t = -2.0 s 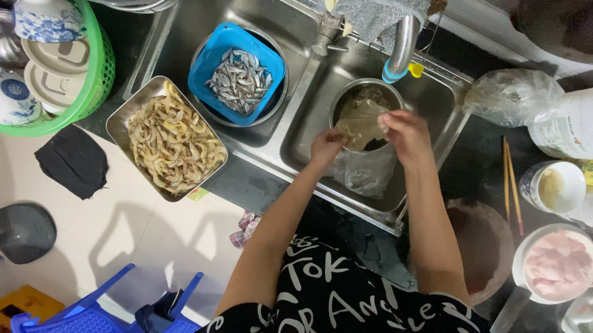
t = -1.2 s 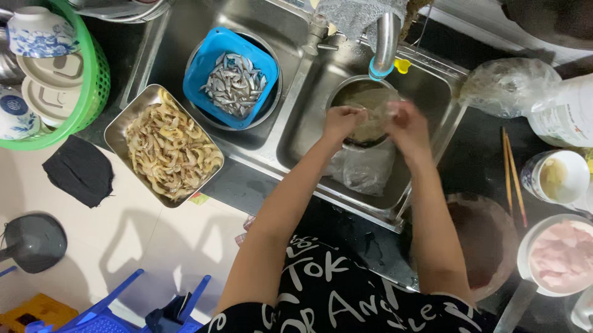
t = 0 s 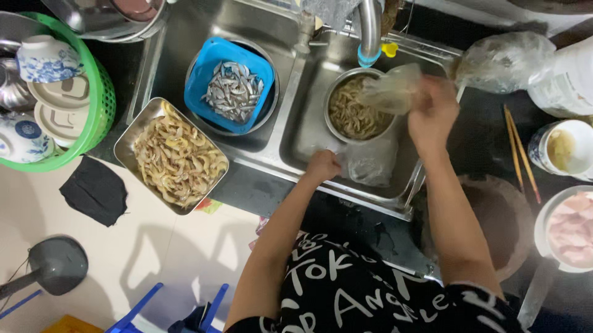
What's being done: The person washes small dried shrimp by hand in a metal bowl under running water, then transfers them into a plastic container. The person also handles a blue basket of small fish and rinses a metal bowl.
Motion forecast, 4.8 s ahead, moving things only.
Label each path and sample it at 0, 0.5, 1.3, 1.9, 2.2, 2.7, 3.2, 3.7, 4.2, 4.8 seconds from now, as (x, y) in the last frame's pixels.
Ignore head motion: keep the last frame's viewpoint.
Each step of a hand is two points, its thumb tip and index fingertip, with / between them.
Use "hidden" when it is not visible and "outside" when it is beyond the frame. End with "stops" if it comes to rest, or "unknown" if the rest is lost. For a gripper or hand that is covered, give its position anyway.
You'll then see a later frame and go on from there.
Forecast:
clear plastic shrimp bag: (393, 90) (401, 100) (343, 143) (328, 148) (333, 144) (294, 134) (309, 143) stops
crumpled translucent plastic bag: (368, 162) (358, 159) (341, 148) (326, 150) (331, 147) (294, 137) (309, 145) stops
blue basket of small fish: (229, 86) (229, 86) (229, 86) (229, 86) (229, 86) (229, 86) (229, 86) (218, 83) stops
left hand: (339, 171)/(335, 166) (314, 152)/(330, 144) (327, 163)/(333, 124) (313, 158)/(311, 124) (328, 167)/(327, 134) (311, 155)/(302, 148) (277, 137)/(262, 120) (268, 124)/(239, 125) (267, 120)/(238, 124) (263, 121)/(236, 121)
right hand: (413, 87)/(415, 80) (427, 94)/(430, 95) (348, 159)/(339, 147) (352, 155)/(348, 148) (349, 157)/(350, 148) (321, 143)/(315, 139) (281, 75)/(277, 71) (269, 71)/(269, 51) (267, 64)/(265, 51) (265, 63)/(265, 57)

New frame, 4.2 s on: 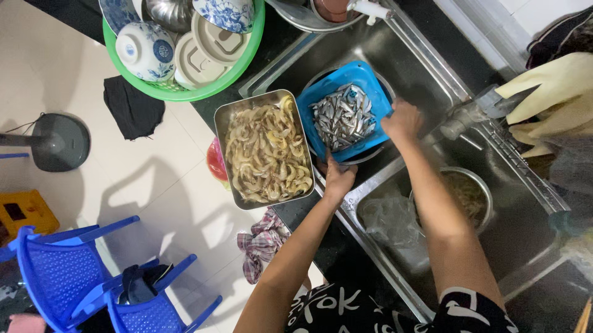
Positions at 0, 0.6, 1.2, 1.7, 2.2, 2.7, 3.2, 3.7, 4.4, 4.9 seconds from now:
clear plastic shrimp bag: (391, 220) (391, 220) (391, 220) (391, 220) (391, 220) (391, 220) (391, 220) (391, 220) (391, 220) (406, 184)
crumpled translucent plastic bag: (393, 224) (393, 224) (393, 224) (393, 224) (393, 224) (393, 224) (393, 224) (393, 224) (393, 224) (406, 187)
clear rectangular plastic container: hidden hidden hidden hidden hidden outside outside outside outside (417, 268)
blue basket of small fish: (346, 111) (345, 111) (343, 111) (379, 97) stops
left hand: (355, 166)/(325, 149) (354, 166)/(327, 147) (349, 165)/(323, 147) (374, 186)/(373, 163) (363, 244)/(369, 237) (346, 259)/(351, 255) (328, 242)/(335, 240) (370, 288)/(380, 278) (343, 269)/(332, 218) (323, 276)/(310, 236)
right hand: (387, 117)/(393, 106) (387, 117)/(392, 112) (380, 119)/(388, 107) (391, 143)/(394, 134) (419, 270)/(443, 255) outside outside outside (451, 238)/(458, 221) (404, 201)/(406, 170)

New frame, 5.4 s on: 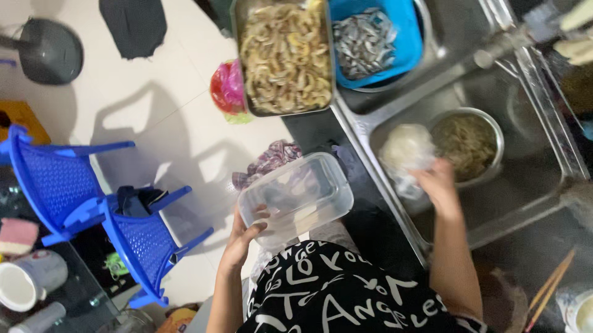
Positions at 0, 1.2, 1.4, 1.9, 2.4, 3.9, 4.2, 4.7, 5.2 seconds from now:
clear plastic shrimp bag: (407, 155) (247, 105) (257, 121) (228, 103) (228, 103) hidden hidden hidden hidden
crumpled translucent plastic bag: (408, 165) (247, 106) (257, 121) (228, 105) (228, 105) hidden hidden hidden hidden
clear rectangular plastic container: (296, 196) (221, 167) (222, 167) (216, 156) (178, 128) (334, 143) (334, 142) (334, 141) (328, 140)
bunch of small shrimp: (465, 145) (465, 145) (465, 145) (465, 145) (465, 145) (438, 141) (434, 142) (440, 137) (430, 140)
left hand: (261, 227)/(249, 192) (230, 199)/(213, 190) (228, 196)/(212, 191) (228, 189)/(209, 182) (212, 181)/(199, 158) (258, 168)/(252, 145) stops
right hand: (409, 171)/(409, 160) (264, 128)/(265, 107) (275, 138)/(273, 130) (262, 129)/(257, 117) (246, 130)/(239, 120) (406, 158)/(424, 140) (422, 150)/(434, 141) (404, 160)/(428, 121) (438, 145)/(444, 134)

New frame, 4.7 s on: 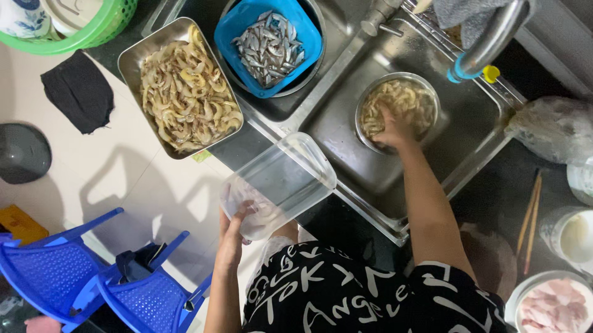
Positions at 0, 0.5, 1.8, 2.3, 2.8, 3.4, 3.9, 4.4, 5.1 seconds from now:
clear rectangular plastic container: (279, 186) (278, 187) (300, 163) (316, 152) (343, 148) (323, 161) (307, 163) (296, 166) (295, 167)
bunch of small shrimp: (397, 111) (389, 117) (412, 112) (429, 108) (357, 144) (313, 160) (296, 163) (290, 165) (290, 164)
left hand: (241, 209)/(226, 187) (240, 210)/(225, 189) (268, 191)/(245, 163) (298, 175)/(262, 150) (324, 175)/(293, 139) (282, 207)/(265, 154) (268, 210)/(251, 164) (262, 210)/(244, 169) (259, 207)/(243, 171)
right hand: (373, 143)/(381, 100) (396, 121)/(399, 109) (418, 111)/(420, 87) (425, 110)/(427, 85) (368, 162)/(361, 129) (421, 121)/(423, 118) (389, 164)/(393, 152) (382, 135)/(410, 89) (403, 125)/(406, 110)

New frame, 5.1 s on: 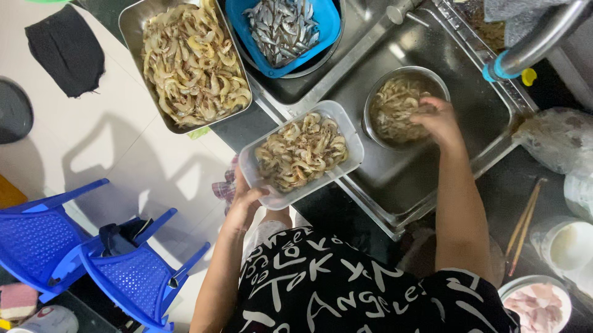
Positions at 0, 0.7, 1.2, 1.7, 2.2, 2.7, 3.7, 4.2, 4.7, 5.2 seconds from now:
clear rectangular plastic container: (301, 154) (300, 150) (308, 148) (319, 149) (322, 145) (337, 150) (295, 175) (292, 171) (296, 164) (296, 162)
bunch of small shrimp: (300, 152) (298, 150) (303, 150) (310, 153) (311, 151) (322, 154) (295, 171) (291, 167) (293, 162) (293, 161)
left hand: (262, 194)/(246, 155) (265, 186)/(249, 153) (273, 181)/(256, 147) (283, 179)/(263, 143) (289, 174)/(267, 138) (301, 179)/(284, 137) (247, 209)/(242, 163) (246, 205)/(240, 160) (251, 195)/(242, 158) (254, 191)/(246, 155)
right hand: (412, 119)/(417, 103) (431, 108)/(436, 88) (437, 104)/(444, 83) (441, 105)/(447, 84) (450, 117)/(458, 95) (344, 171)/(331, 161) (373, 137)/(383, 101) (390, 130)/(401, 112) (402, 122)/(412, 101) (406, 119)/(413, 96)

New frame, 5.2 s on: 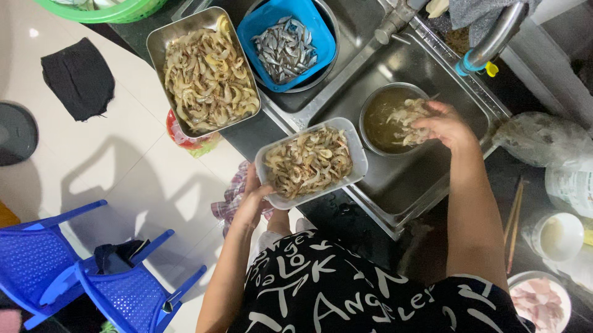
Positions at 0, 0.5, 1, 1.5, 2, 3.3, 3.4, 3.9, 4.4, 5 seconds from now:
clear rectangular plastic container: (310, 163) (320, 156) (332, 149) (338, 150) (309, 157) (354, 119) (351, 118) (343, 109) (344, 112) (335, 102)
bunch of small shrimp: (308, 162) (314, 160) (324, 154) (325, 154) (307, 157) (350, 120) (349, 118) (340, 111) (336, 115) (331, 105)
left hand: (271, 189)/(262, 156) (284, 183)/(270, 152) (298, 175)/(281, 144) (302, 180)/(288, 143) (267, 189)/(261, 152) (311, 149)/(304, 115) (310, 147)/(301, 113) (303, 141)/(292, 112) (310, 136)/(293, 107) (292, 136)/(281, 103)
right hand: (415, 125)/(421, 104) (416, 121)/(423, 99) (421, 138)/(417, 110) (337, 171)/(327, 160) (408, 117)/(403, 114) (385, 125)/(387, 117) (388, 121)/(390, 113) (399, 118)/(401, 111) (385, 110)/(387, 100) (411, 96)/(411, 95)

